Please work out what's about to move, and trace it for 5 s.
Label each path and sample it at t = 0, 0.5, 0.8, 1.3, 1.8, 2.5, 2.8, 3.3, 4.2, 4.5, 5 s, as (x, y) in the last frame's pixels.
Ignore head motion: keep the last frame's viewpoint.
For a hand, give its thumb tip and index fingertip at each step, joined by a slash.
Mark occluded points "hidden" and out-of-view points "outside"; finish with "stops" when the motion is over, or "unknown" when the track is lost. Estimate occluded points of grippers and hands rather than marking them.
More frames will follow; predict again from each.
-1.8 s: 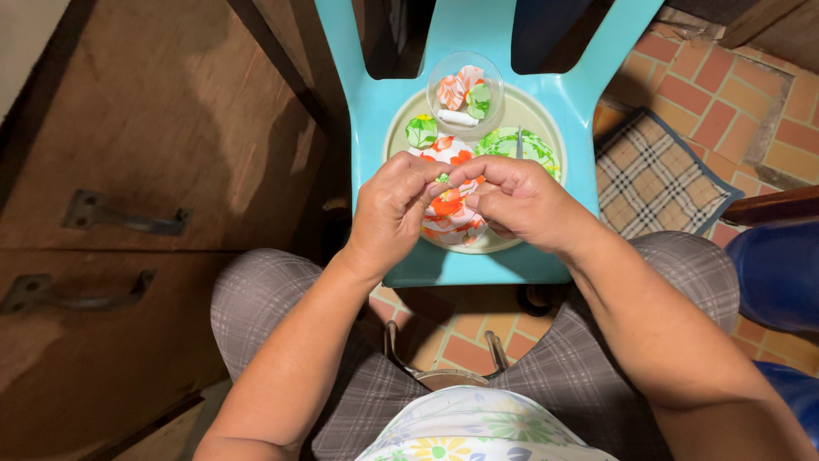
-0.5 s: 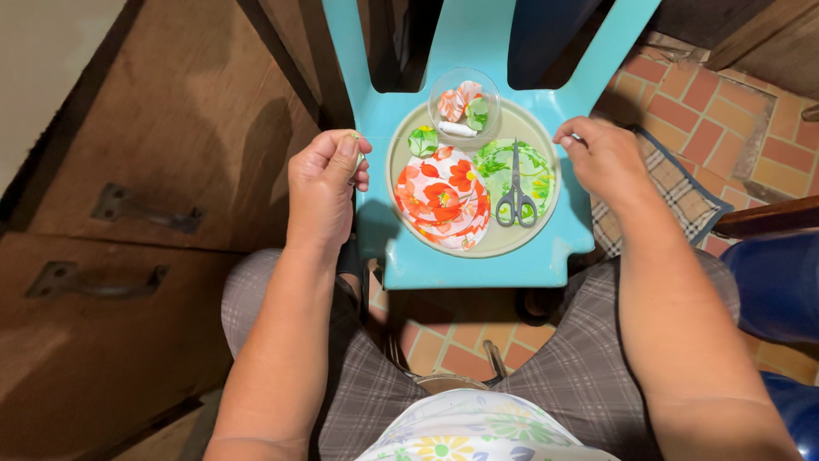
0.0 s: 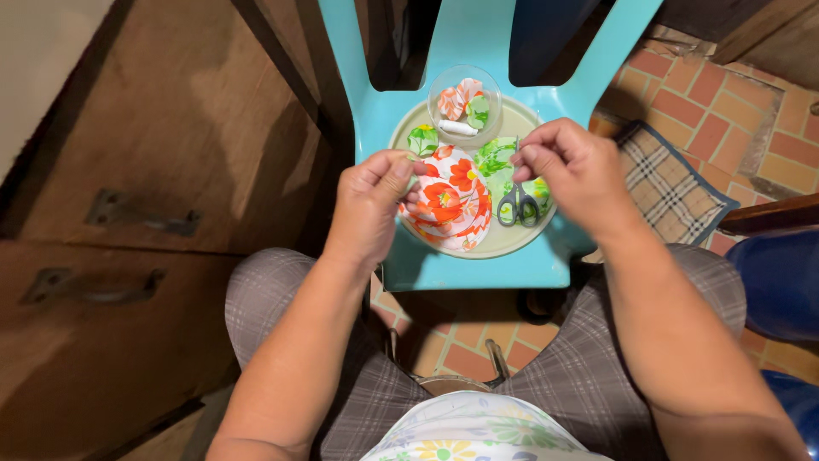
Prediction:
small green floral fabric piece: (412, 177) (445, 190) (447, 188) (448, 188) (449, 188) (448, 183) (452, 183) (457, 187) (467, 207) (463, 206) (453, 208)
sewing needle with thread: (518, 152) (462, 193) (457, 191) (457, 193) (457, 192) (457, 192) (458, 192) (460, 186) (472, 192) (529, 128) (566, 111)
left hand: (408, 162)/(421, 168) (439, 175)/(454, 182) (440, 177)/(457, 181) (445, 182)/(459, 182) (442, 180)/(457, 183) (446, 185)/(461, 183) (451, 188)/(463, 185) (457, 193)/(463, 189) (468, 209)/(471, 209) (459, 199)/(467, 209) (452, 194)/(458, 207)
right hand: (529, 149)/(526, 148) (477, 203)/(475, 193) (468, 206)/(462, 196) (467, 206)/(464, 191) (467, 207)/(463, 192) (468, 208)/(462, 191) (468, 205)/(461, 201) (468, 202)/(480, 194) (474, 183)/(475, 188) (530, 132)/(517, 146) (569, 105)/(568, 108)

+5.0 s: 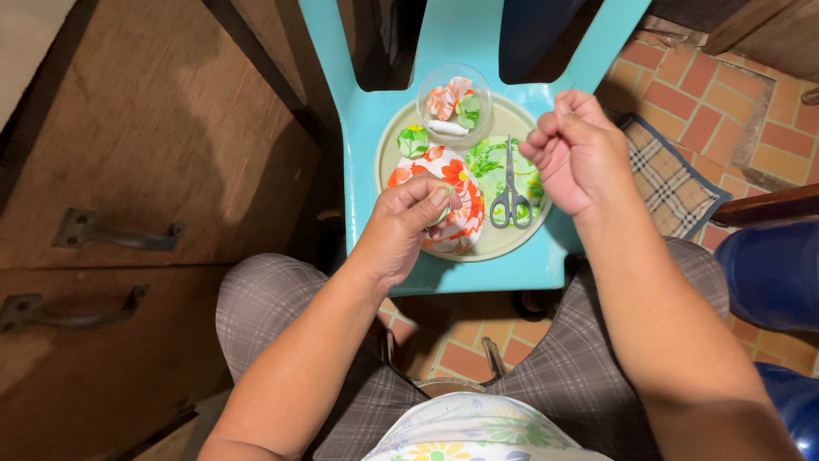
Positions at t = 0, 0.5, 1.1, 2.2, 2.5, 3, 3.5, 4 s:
small green floral fabric piece: (445, 207) (446, 198) (441, 185) (434, 181) (416, 175) (407, 181) (415, 177) (421, 178)
sewing needle with thread: (559, 105) (502, 146) (463, 190) (455, 191) (482, 186) (533, 127) (483, 160) (435, 192)
left hand: (444, 193)/(450, 206) (442, 190)/(450, 203) (440, 187)/(445, 187) (426, 179)/(438, 188) (411, 170)/(421, 176) (402, 166)/(412, 171) (409, 171)/(420, 179) (418, 178)/(429, 191)
right hand: (563, 99)/(562, 102) (514, 154)/(511, 149) (470, 199)/(456, 164) (475, 199)/(468, 194) (494, 182)/(489, 177) (550, 127)/(540, 131) (516, 159)/(511, 130) (447, 198)/(426, 167)

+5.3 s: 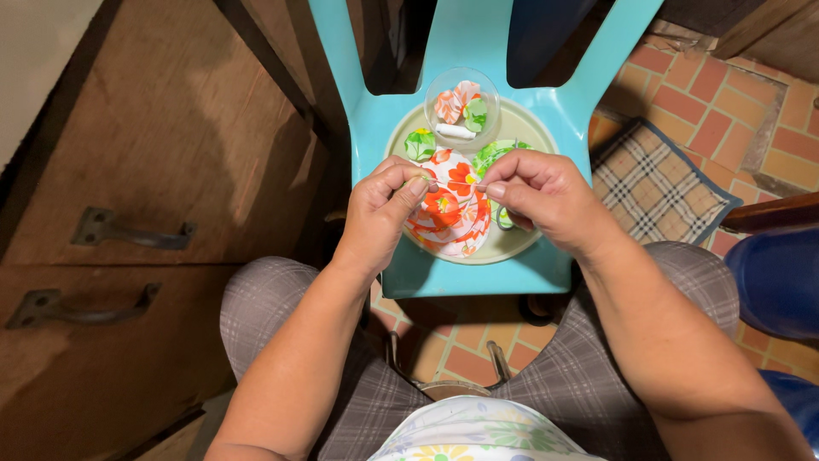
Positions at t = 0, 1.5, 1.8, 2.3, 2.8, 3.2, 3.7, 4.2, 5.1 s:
small green floral fabric piece: (426, 182) (421, 175) (381, 172) (365, 164) (397, 159) (433, 186) (442, 193) stops
sewing needle with thread: (481, 187) (504, 189) (531, 153) (571, 136) (557, 133) (479, 182) (454, 194) stops
left hand: (423, 182)/(432, 193) (419, 175)/(429, 184) (374, 153)/(384, 161) (355, 143)/(365, 150) (391, 156)/(402, 158) (427, 175)/(445, 173) (435, 182)/(453, 182) stops
right hand: (495, 189)/(487, 190) (521, 188)/(512, 190) (538, 151)/(533, 156) (572, 134)/(572, 128) (563, 130)/(562, 130) (493, 185)/(496, 161) (466, 205)/(460, 193) (468, 207)/(460, 191) (479, 213)/(468, 195)

